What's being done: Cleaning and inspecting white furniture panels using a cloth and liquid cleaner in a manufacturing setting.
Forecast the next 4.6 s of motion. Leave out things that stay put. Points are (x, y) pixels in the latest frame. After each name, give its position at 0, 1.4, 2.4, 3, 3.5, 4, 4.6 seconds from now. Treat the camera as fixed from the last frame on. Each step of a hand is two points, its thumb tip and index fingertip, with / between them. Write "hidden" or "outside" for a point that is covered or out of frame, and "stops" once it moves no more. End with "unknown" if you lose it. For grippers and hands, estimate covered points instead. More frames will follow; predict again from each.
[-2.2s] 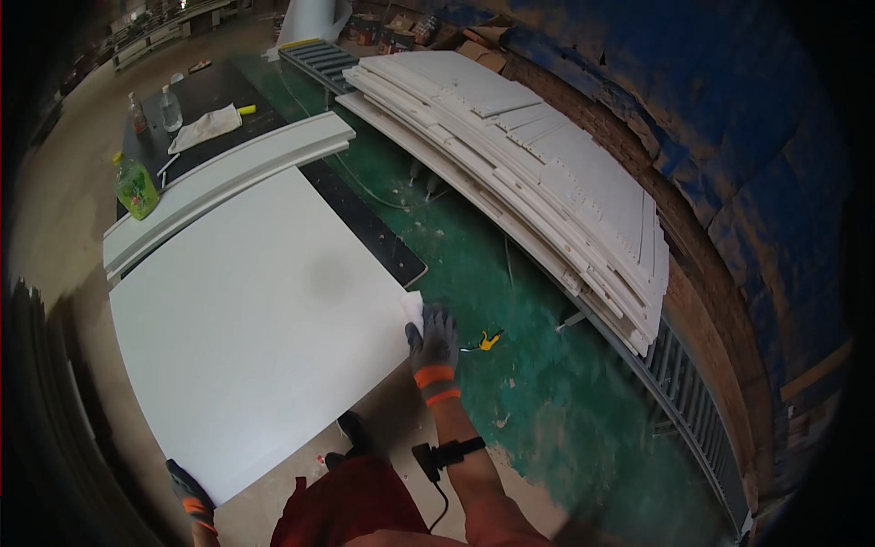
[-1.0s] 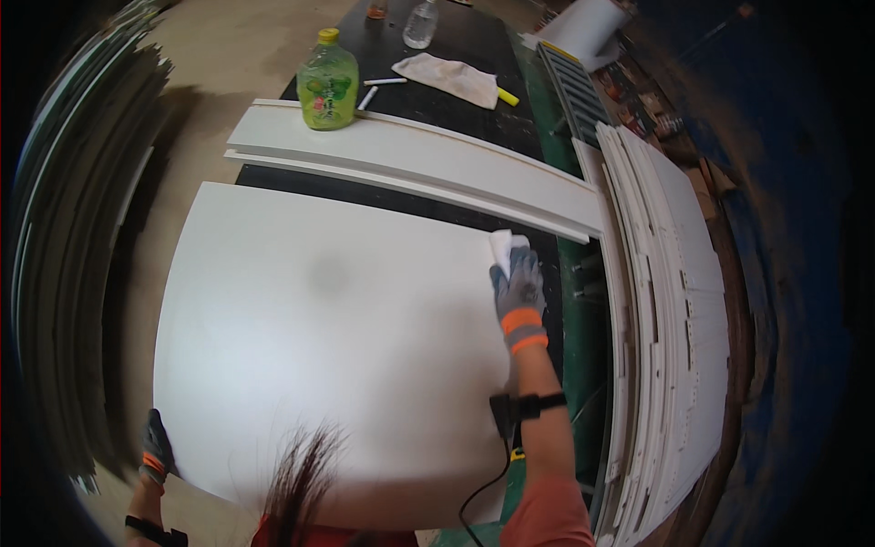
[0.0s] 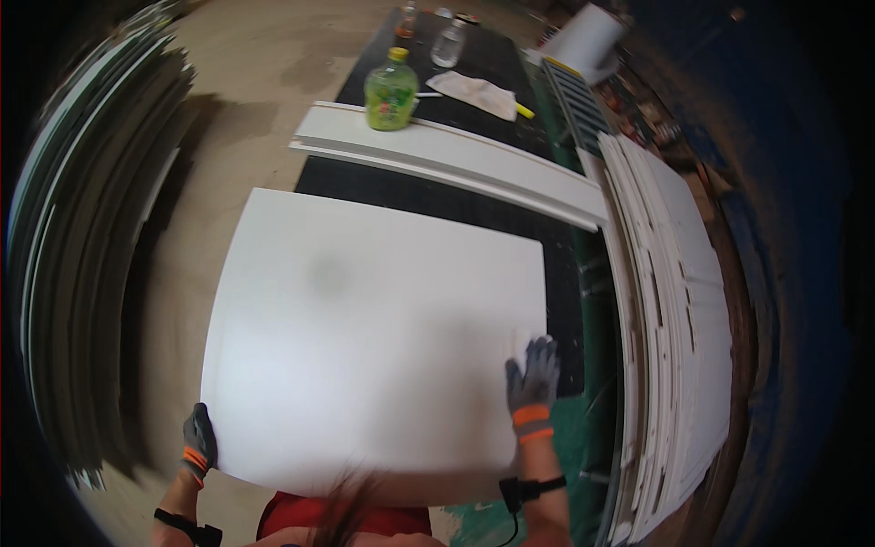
large white square panel: (376, 349) (371, 339) (309, 344) (407, 330) (394, 336) (362, 313) (314, 155)
white wiping cloth: (528, 346) (445, 218) (230, 463) (536, 272) (559, 365) (566, 279) (722, 201)
left hand: (199, 405)/(211, 413) (210, 431)/(200, 426) (184, 471)/(201, 458) (224, 501)/(243, 497) (198, 328)/(213, 328) (223, 265)/(235, 289) (69, 131)/(113, 126)
right hand: (512, 364)/(536, 341) (433, 228)/(453, 219) (252, 479)/(222, 460) (525, 278)/(546, 266) (547, 373)/(568, 362) (557, 283)/(562, 278) (723, 194)/(702, 173)

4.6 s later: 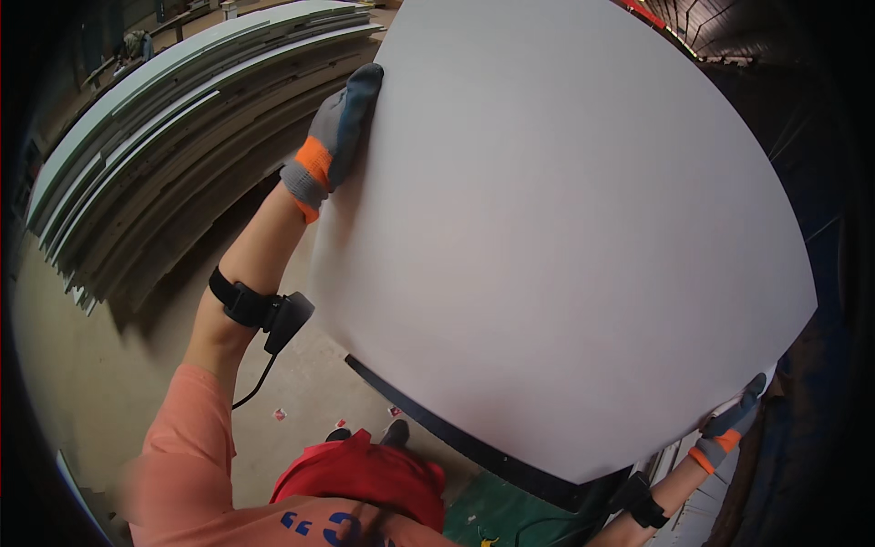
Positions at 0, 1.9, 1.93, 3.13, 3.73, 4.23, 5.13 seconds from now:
large white square panel: (561, 246) (640, 186) (626, 175) (468, 374) (484, 357) (449, 278) (270, 528)
white wiping cloth: (759, 383) (691, 429) (691, 423) outside hidden hidden (256, 374)
left hand: (371, 69)/(385, 93) outside/(440, 11) outside/(426, 4) (270, 360)/(278, 357) (367, 282)/(362, 306) (360, 310)/(371, 332) outside
right hand: (761, 377)/(754, 359) (726, 415)/(725, 405) (731, 411)/(733, 400) outside (598, 433)/(591, 428) (525, 249)/(514, 250) (251, 370)/(256, 368)

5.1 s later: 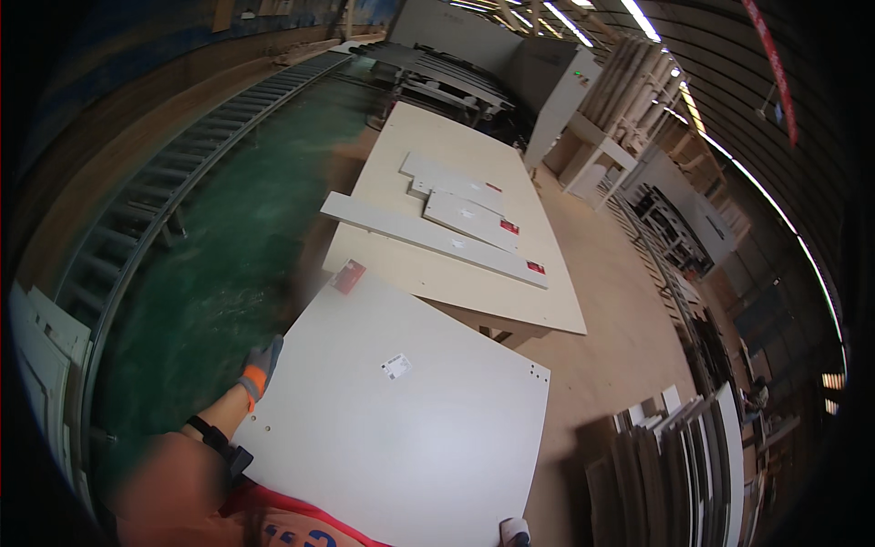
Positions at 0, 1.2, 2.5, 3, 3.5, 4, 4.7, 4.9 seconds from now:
large white square panel: (403, 417) (446, 317) (467, 288) hidden hidden hidden hidden hidden
white wiping cloth: (513, 529) (541, 393) (550, 414) outside outside hidden hidden hidden
left hand: (264, 338)/(277, 339) (316, 340)/(300, 337) (441, 345)/(442, 328) (397, 477)/(398, 474) outside unknown
right hand: (523, 532)/(513, 529) (548, 392)/(537, 402) (563, 422)/(560, 413) outside outside unknown

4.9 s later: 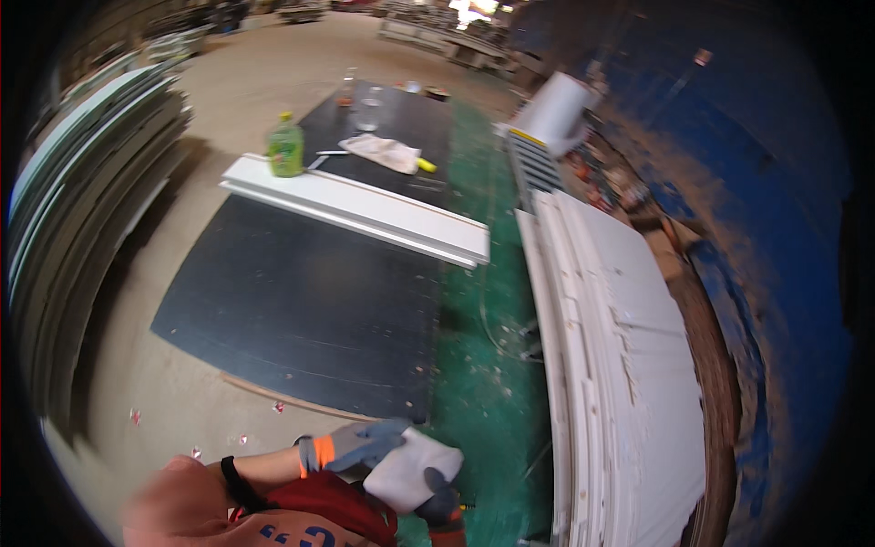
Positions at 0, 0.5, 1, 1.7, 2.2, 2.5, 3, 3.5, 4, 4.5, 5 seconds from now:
white wiping cloth: (410, 470) (392, 273) (377, 213) (360, 197) (329, 226) (312, 247) (421, 255) (409, 282) (356, 370) (451, 399) (482, 392)
green bottle with yellow cap: (286, 148) (286, 148) (286, 148) (288, 157) (290, 140) (319, 172) (331, 185) stops
narrow white grooved panel: (358, 205) (358, 205) (358, 205) (319, 214) (306, 248) (299, 280) (310, 302) (328, 308) (313, 376) (329, 380) (316, 380)
narrow white panel: (351, 224) (351, 224) (351, 224) (307, 223) hidden hidden hidden hidden hidden hidden hidden
left hand: (394, 443)/(404, 435) (292, 313)/(302, 311) (276, 215)/(261, 205) (293, 127)/(290, 127) (291, 115)/(290, 115) (322, 148)/(321, 146) (337, 166)/(334, 157) (318, 261)/(315, 262) (303, 325)/(307, 315) stops
right hand: (432, 471)/(416, 457) (410, 260)/(398, 261) (399, 196)/(377, 201) (356, 183)/(362, 190) (321, 212)/(334, 223) (312, 233)/(321, 242) (421, 239)/(425, 248) (408, 265)/(422, 283) (338, 373)/(350, 350) (421, 399)/(451, 387) (453, 392)/(477, 386)

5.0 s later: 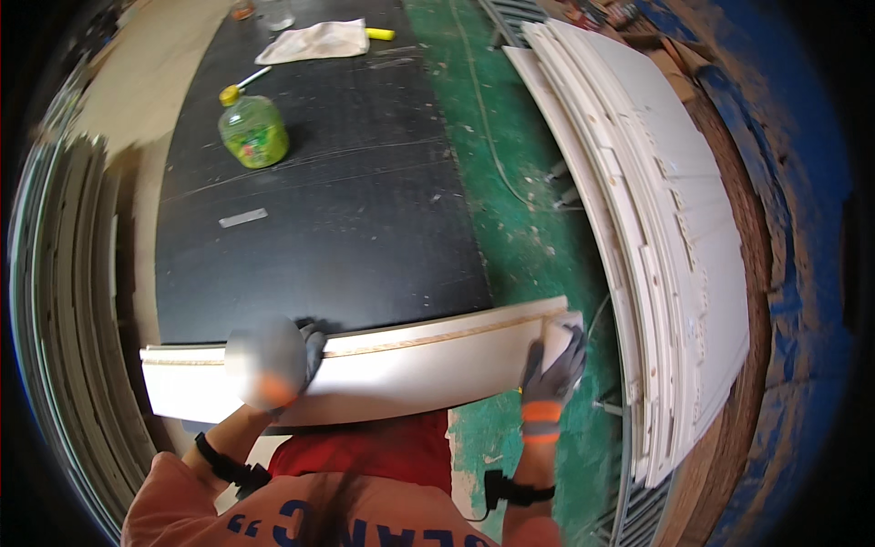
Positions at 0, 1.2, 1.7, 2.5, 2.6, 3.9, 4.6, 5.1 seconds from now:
white wiping cloth: (561, 339) (539, 309) (157, 345) (160, 367) (164, 400) (506, 358) (612, 328) (604, 296)
narrow white grooved panel: (362, 376) (278, 377) (290, 358) (244, 381) (235, 384) (336, 361) (363, 366) (321, 377)
left hand: (318, 340)/(315, 328) (149, 389)/(141, 381) (162, 390)/(163, 370) (187, 413)/(178, 393) (186, 412)/(177, 393) (147, 356)/(143, 347) (132, 356)/(133, 368) (101, 335)/(114, 341)
right hand: (526, 348)/(551, 331) (498, 309)/(519, 289) (150, 366)/(141, 335) (174, 393)/(154, 369) (177, 415)/(156, 393) (484, 352)/(487, 334) (631, 320)/(617, 318) (609, 293)/(593, 292)

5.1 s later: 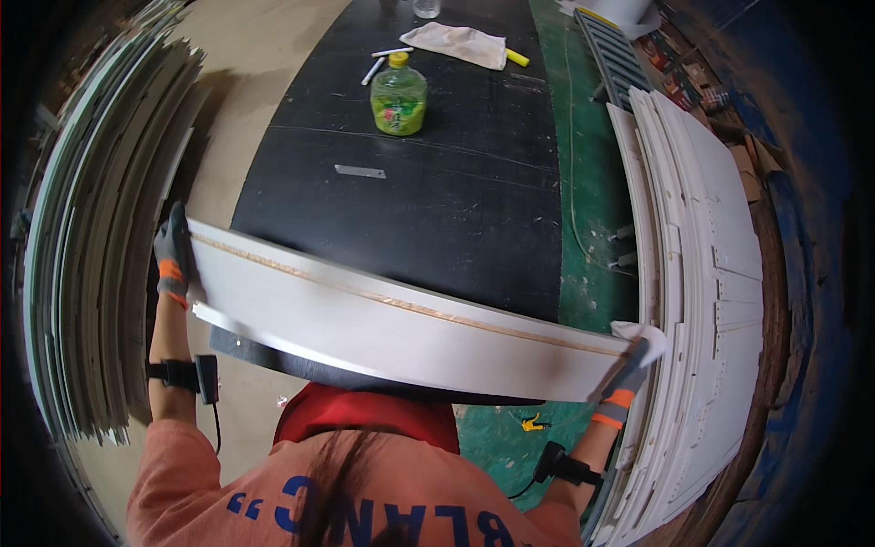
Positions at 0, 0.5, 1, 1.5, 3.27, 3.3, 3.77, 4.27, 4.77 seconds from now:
white wiping cloth: (643, 341) (642, 375) (564, 341) (601, 340) (457, 328) (438, 314) (192, 265) (255, 276) (200, 308)
narrow white grooved panel: (403, 324) (373, 330) (384, 338) (433, 351) (301, 328) (296, 327) (267, 318) (247, 314) (244, 317)
left hand: (179, 207)/(186, 220) (150, 277)/(163, 288) (222, 274)/(218, 251) (394, 357)/(403, 303) (191, 318)/(183, 302) (194, 321)/(186, 305) (197, 316)/(200, 303) (194, 322)/(209, 304) (202, 322)/(198, 303)
right hand: (648, 338)/(634, 336) (654, 391)/(651, 365) (558, 355)/(569, 337) (578, 332)/(604, 326) (439, 356)/(472, 307) (417, 353)/(444, 301) (192, 285)/(185, 246) (240, 306)/(257, 265) (186, 257)/(193, 293)

